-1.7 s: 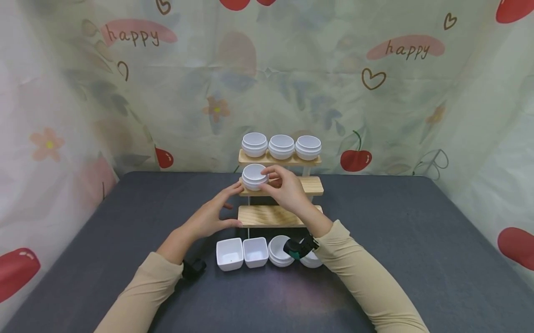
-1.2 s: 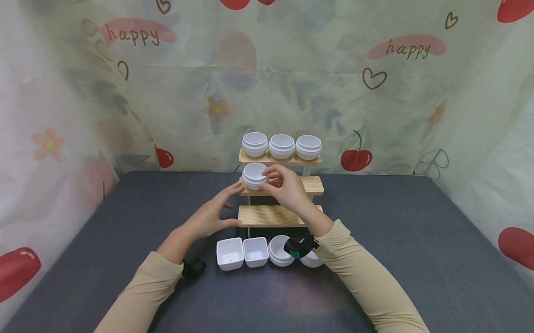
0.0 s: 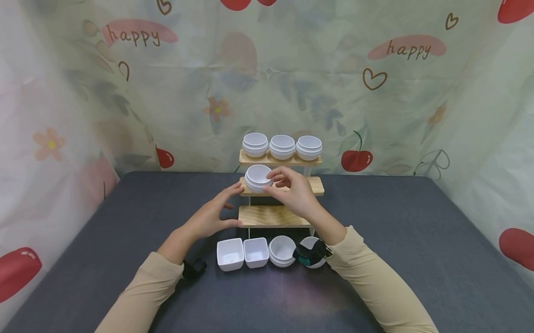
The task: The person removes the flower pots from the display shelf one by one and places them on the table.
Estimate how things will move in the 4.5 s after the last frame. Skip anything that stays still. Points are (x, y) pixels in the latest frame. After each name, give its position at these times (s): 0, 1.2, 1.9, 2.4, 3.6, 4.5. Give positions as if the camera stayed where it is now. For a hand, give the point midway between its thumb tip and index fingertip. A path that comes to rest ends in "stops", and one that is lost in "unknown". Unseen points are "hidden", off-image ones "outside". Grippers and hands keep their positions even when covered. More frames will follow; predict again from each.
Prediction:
round white flower pot: (259, 178) (257, 193) (256, 206) (254, 214) (241, 243) (232, 272)
right hand: (266, 182) (265, 198) (265, 210) (263, 218) (251, 246) (245, 272)

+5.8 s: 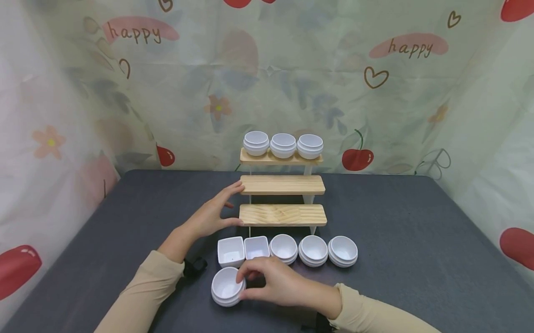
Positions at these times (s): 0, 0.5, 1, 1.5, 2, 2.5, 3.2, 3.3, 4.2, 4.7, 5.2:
right hand: (240, 285) (239, 285) (240, 284) (240, 283) (241, 280) (247, 263) (283, 188) (291, 176) (315, 151) stops

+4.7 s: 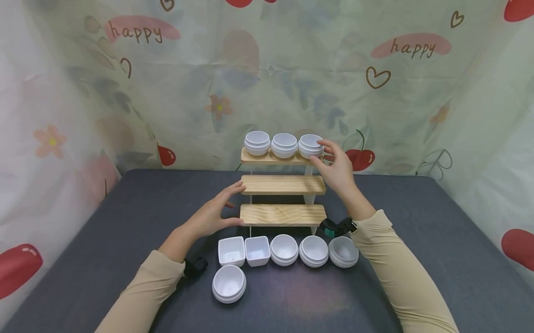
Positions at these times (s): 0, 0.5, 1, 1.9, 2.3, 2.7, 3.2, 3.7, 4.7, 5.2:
round white flower pot: (311, 146) (311, 145) (312, 143) (315, 149) (313, 153) (312, 159) (309, 164) (303, 173) (298, 190) (290, 201)
right hand: (312, 150) (313, 149) (314, 148) (318, 154) (317, 159) (316, 163) (314, 169) (308, 179) (304, 196) (298, 207)

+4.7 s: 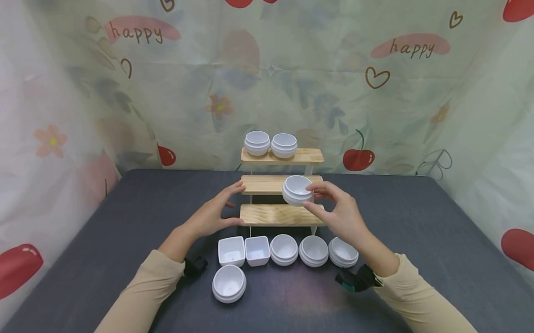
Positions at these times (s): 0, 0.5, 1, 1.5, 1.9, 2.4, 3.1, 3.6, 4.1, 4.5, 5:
round white flower pot: (298, 190) (290, 201) (283, 214) (276, 225) (273, 234) (271, 241) (267, 253) (264, 266) (262, 274) (262, 278) (262, 281)
right hand: (304, 196) (298, 206) (290, 219) (285, 230) (282, 237) (281, 243) (278, 256) (275, 269) (274, 275) (274, 280) (274, 282)

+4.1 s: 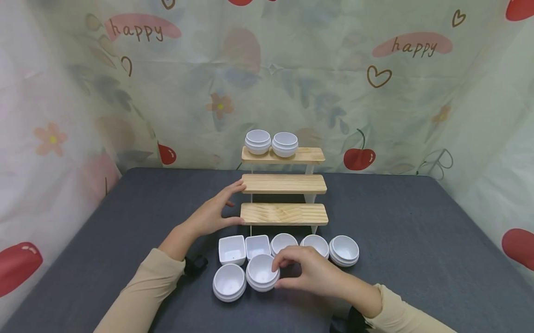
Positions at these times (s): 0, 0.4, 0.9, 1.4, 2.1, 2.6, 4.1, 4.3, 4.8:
right hand: (275, 275) (274, 279) (275, 281) (275, 281) (276, 277) (282, 242) (294, 149) (291, 148) (289, 149)

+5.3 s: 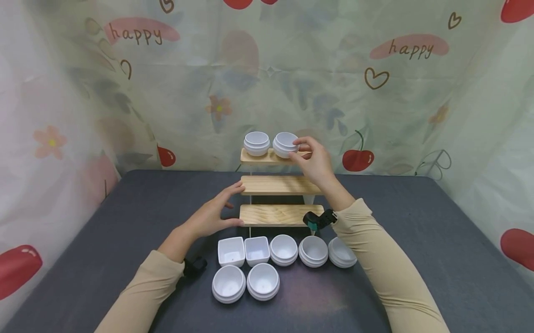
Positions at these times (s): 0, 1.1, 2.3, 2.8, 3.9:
round white flower pot: (285, 144) (293, 156) (292, 179) (291, 194) (292, 234)
right hand: (290, 150) (299, 163) (301, 185) (301, 200) (303, 238)

